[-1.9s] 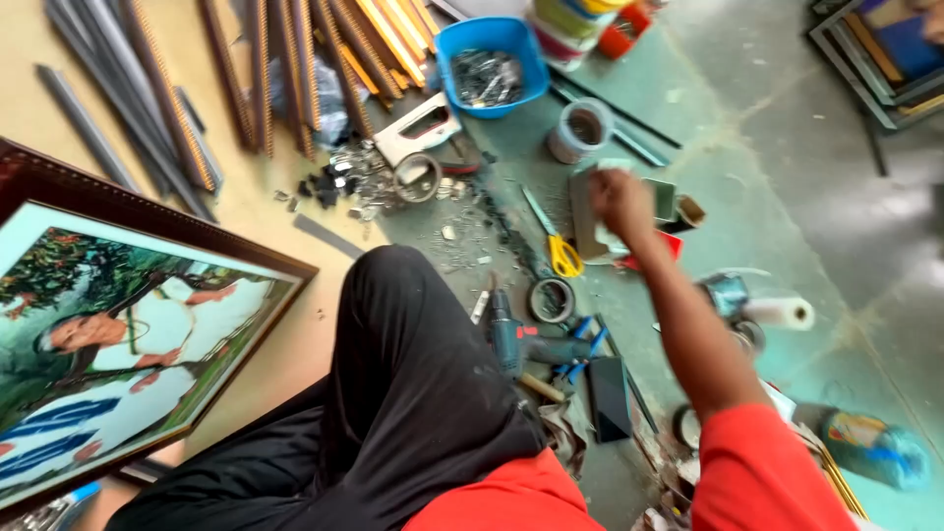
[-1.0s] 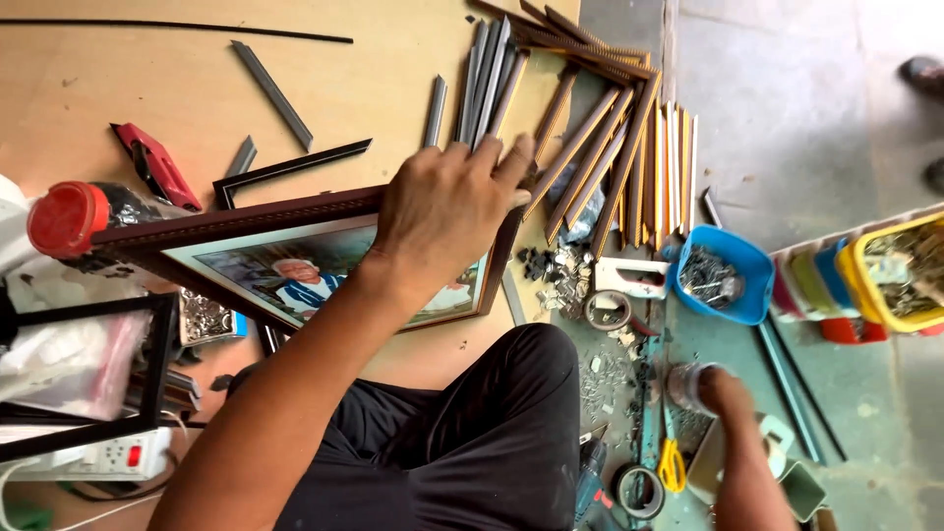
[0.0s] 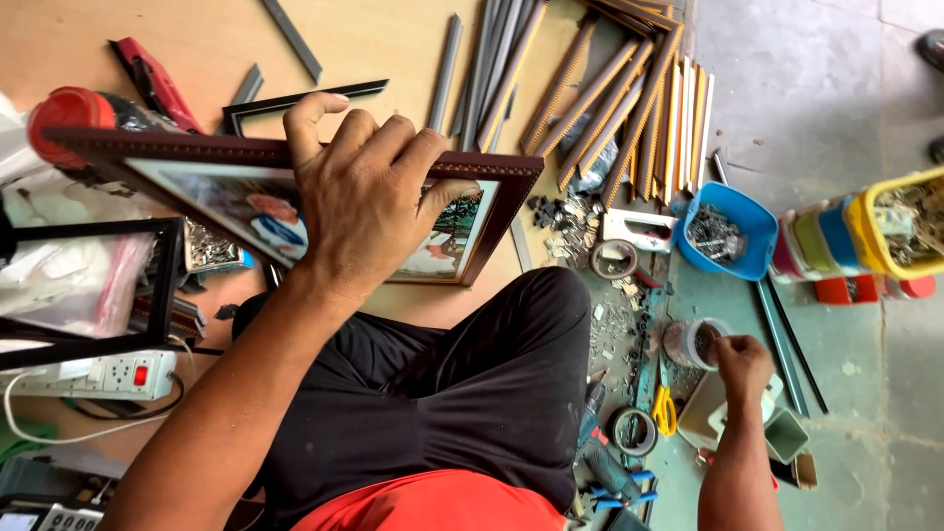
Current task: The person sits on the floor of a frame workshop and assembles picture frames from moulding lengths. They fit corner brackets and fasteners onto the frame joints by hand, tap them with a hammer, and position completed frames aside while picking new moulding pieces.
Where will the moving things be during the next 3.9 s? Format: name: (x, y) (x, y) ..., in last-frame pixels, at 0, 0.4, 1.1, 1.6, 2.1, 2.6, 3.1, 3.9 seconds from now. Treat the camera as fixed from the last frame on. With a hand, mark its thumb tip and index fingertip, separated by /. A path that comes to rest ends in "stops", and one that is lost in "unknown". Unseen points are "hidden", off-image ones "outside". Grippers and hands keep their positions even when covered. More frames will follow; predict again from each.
brown framed photo of a couple: (288, 209) (291, 219) (270, 227) (441, 261) (443, 250) (331, 216) (270, 225) (284, 227)
wooden-handled hammer: (589, 519) (589, 519) (589, 519) (589, 519) (589, 519) (641, 463) (732, 366) (604, 244)
small nail: hidden hidden (515, 224) hidden hidden hidden (523, 204) (520, 210)
left hand: (481, 189)/(438, 152) (507, 217)/(495, 188) (504, 238)/(503, 221) (506, 244)/(506, 234) (495, 235)/(488, 231) (523, 200)/(516, 196) (520, 202)/(508, 208) (521, 217)/(515, 214)
right hand: (720, 343)/(723, 343) (709, 277)/(713, 279) (522, 239)/(529, 223) (573, 245)/(584, 219) (585, 429)/(587, 417) (578, 437)/(579, 419) (717, 370)/(698, 378) (677, 301)/(674, 244)

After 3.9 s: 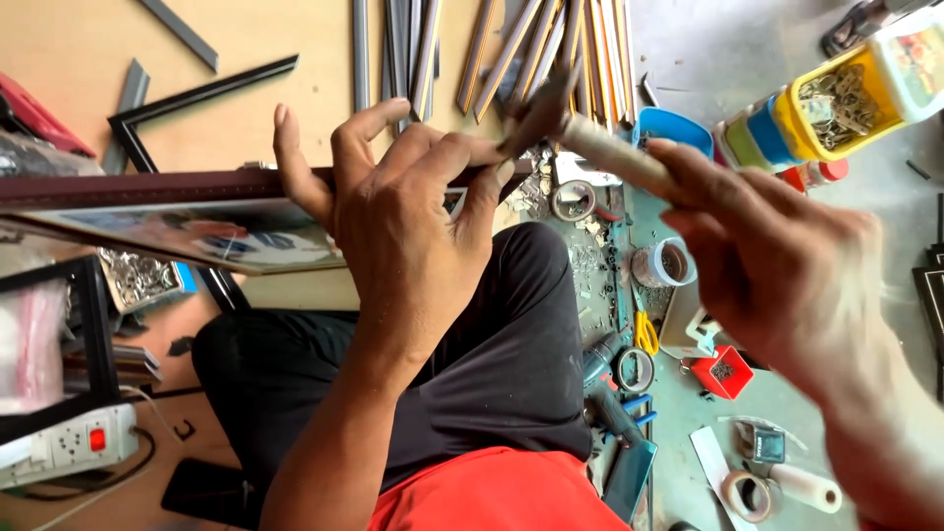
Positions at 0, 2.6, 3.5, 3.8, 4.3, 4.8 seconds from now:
brown framed photo of a couple: (243, 224) hidden (338, 283) (264, 216) (240, 210) (250, 200)
wooden-handled hammer: (634, 165) (595, 386) stops
right hand: (682, 213)/(670, 157) (658, 284)/(659, 283) (659, 268)/(662, 267) (678, 245)/(687, 243) (703, 240)/(697, 231) (568, 104)/(565, 99)

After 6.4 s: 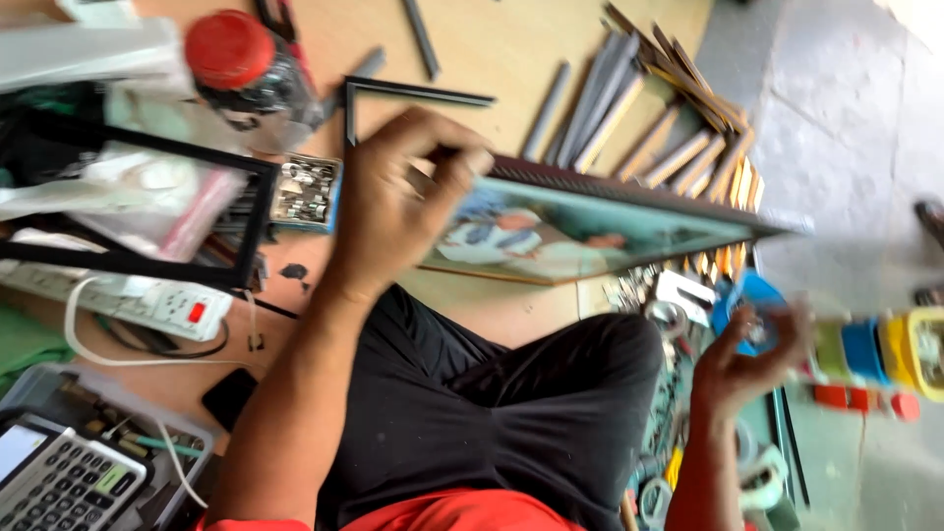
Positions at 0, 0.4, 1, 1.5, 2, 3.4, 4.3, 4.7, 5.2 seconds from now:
brown framed photo of a couple: hidden (744, 247) hidden hidden hidden (525, 145) outside outside outside
wooden-handled hammer: (628, 512) (661, 453) (772, 257) (795, 182) (799, 166) hidden hidden hidden hidden
small nail: (480, 126) (474, 104) (488, 124) (503, 144) hidden hidden hidden hidden hidden
left hand: (479, 153)/(477, 156) (459, 122)/(450, 111) (482, 135)/(474, 136) (498, 152)/(495, 152) (490, 154)/(476, 140) (466, 216)/(463, 213) (444, 183)/(461, 196) (457, 199)/(464, 208) (444, 213)/(446, 214)
right hand: (737, 334)/(760, 328) (591, 475)/(602, 463) (779, 319)/(773, 282) (694, 239)/(685, 194) (751, 254)/(729, 251) (696, 425)/(718, 421) (482, 88)/(475, 86) (447, 21)/(438, 27) (696, 246)/(751, 250)

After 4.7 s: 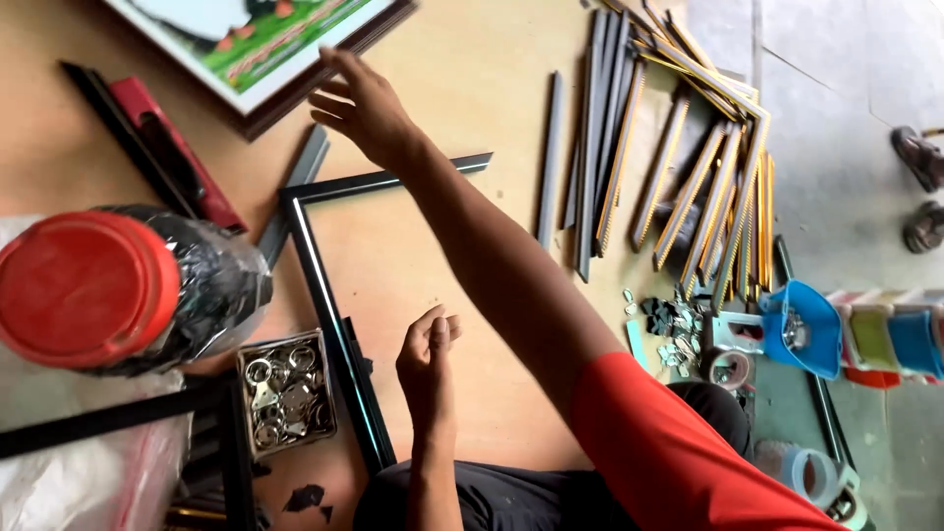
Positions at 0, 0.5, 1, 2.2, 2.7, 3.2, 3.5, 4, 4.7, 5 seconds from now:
brown framed photo of a couple: (258, 32) (441, 286) stops
L-shaped brown and gold moulding: (737, 199) (737, 199) (777, 206) (807, 270) (799, 471) (494, 486) outside outside hidden outside
L-shaped brown and gold moulding: (743, 204) (743, 204) (780, 213) (816, 284) (844, 468) (681, 447) outside outside (706, 477) outside
left hand: (437, 318)/(442, 308) (423, 331)/(420, 318) (393, 326)/(387, 319) (505, 397)/(490, 363) outside/(591, 472) outside outside unknown
right hand: (331, 54)/(316, 55) (684, 228)/(740, 219) (677, 248)/(697, 251) (673, 298)/(683, 294) (626, 465)/(646, 419) (589, 395)/(596, 367) (809, 444)/(864, 425) outside (635, 372)/(646, 355) (698, 396)/(701, 382)

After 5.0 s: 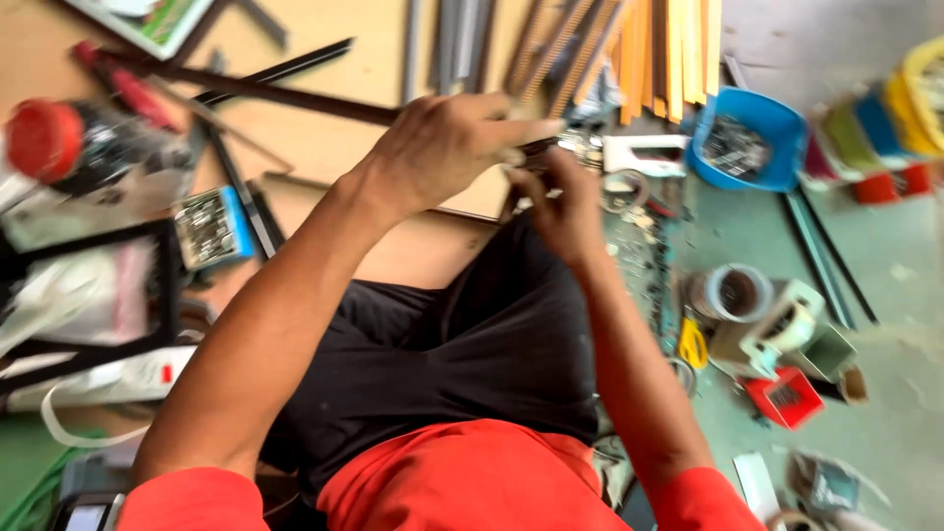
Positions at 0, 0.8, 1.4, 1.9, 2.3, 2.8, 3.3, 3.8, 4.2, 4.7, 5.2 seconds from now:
L-shaped brown and gold moulding: (288, 96) (310, 116) (302, 114) (292, 117) (278, 117) (314, 120) (315, 110) (315, 102) (313, 103) (301, 105) (298, 109)
L-shaped brown and gold moulding: (450, 211) (349, 197) (337, 199) (335, 203) (350, 204) (348, 196) (349, 186) (351, 184) (351, 186) (365, 187) (363, 188)
left hand: (523, 149)/(561, 127) (537, 170)/(533, 153) (535, 161)/(538, 144) (534, 170)/(537, 152) (525, 182)/(529, 167) (542, 170)/(533, 164) (543, 174)/(544, 158) (544, 177)/(547, 160) (543, 176)/(542, 163) (534, 181)/(543, 166) (538, 185)/(528, 171)
right hand: (513, 174)/(519, 164) (535, 177)/(533, 162) (515, 171)/(525, 165) (522, 180)/(523, 170) (570, 162)/(536, 168) (537, 186)/(540, 188) (526, 183)/(534, 193) (525, 185)/(527, 182) (523, 186)/(520, 178) (575, 166)/(539, 185) (560, 162)/(530, 178)

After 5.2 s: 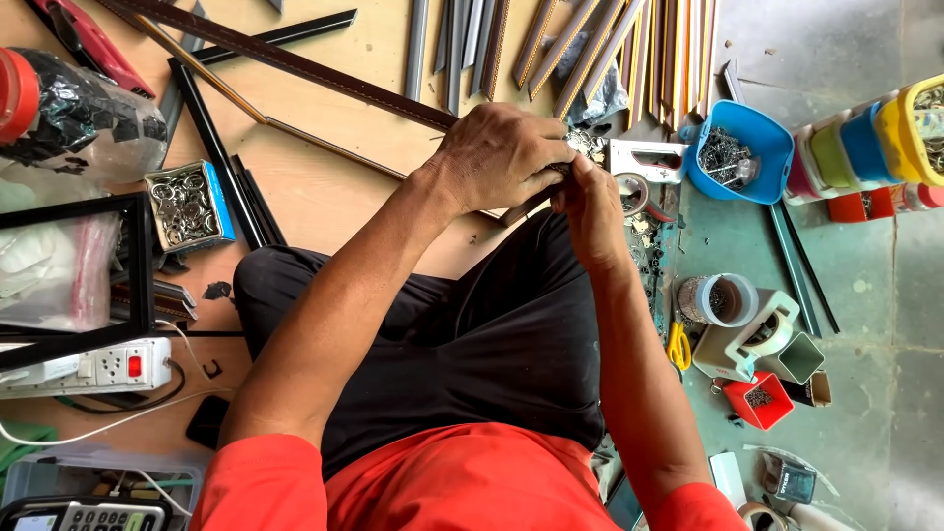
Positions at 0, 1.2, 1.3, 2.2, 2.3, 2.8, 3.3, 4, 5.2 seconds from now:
L-shaped brown and gold moulding: (317, 74) (316, 68) (315, 69) (322, 80) (340, 92) (389, 101) (394, 97) (423, 105) (336, 83)
L-shaped brown and gold moulding: (376, 167) (379, 170) (379, 169) (370, 166) (375, 165) (406, 152) (423, 122) (433, 119) (386, 151)
blue plastic tub of fasteners: (739, 152) (739, 152) (739, 152) (739, 152) (739, 152) (739, 152) (747, 150) (738, 243) (748, 217)
left hand: (566, 177)/(557, 161) (575, 182)/(525, 156) (575, 183)/(524, 158) (579, 180)/(520, 156) (559, 176)/(523, 152) (569, 172)/(508, 166) (581, 178)/(506, 168) (577, 171)/(506, 165) (590, 173)/(525, 165)
right hand: (586, 155)/(552, 168) (588, 152)/(549, 156) (589, 152)/(549, 155) (554, 174)/(567, 155) (541, 178)/(564, 156) (631, 164)/(635, 135) (714, 207)/(726, 181) (706, 242)/(710, 232) (651, 171)/(643, 164)

